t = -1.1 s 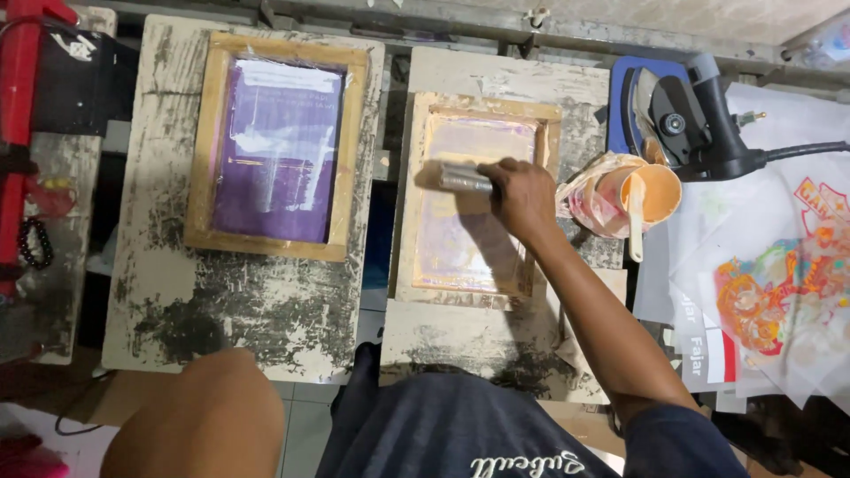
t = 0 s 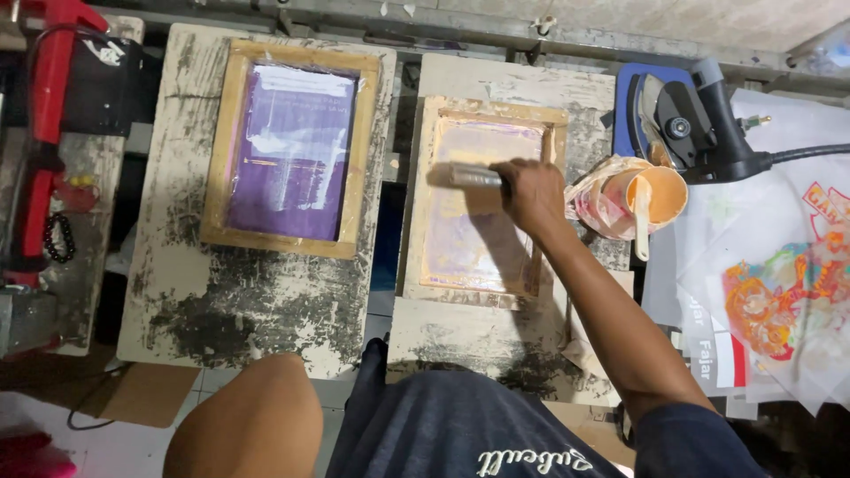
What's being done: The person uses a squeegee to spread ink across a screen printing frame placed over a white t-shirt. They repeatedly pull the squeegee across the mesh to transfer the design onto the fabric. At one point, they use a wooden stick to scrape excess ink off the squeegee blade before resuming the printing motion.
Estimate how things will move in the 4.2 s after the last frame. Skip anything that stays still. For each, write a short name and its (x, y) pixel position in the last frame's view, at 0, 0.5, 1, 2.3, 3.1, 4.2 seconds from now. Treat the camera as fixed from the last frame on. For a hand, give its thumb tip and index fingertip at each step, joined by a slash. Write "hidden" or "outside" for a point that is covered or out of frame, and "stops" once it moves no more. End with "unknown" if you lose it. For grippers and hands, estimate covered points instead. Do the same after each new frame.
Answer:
metal-handled squeegee: (483, 177) (470, 206) (476, 203) (480, 210) (482, 228) (480, 187)
right hand: (501, 184)/(494, 179) (493, 208)/(486, 203) (497, 210)/(483, 193) (497, 217)/(488, 209) (503, 242)/(506, 234) (501, 194)/(498, 189)

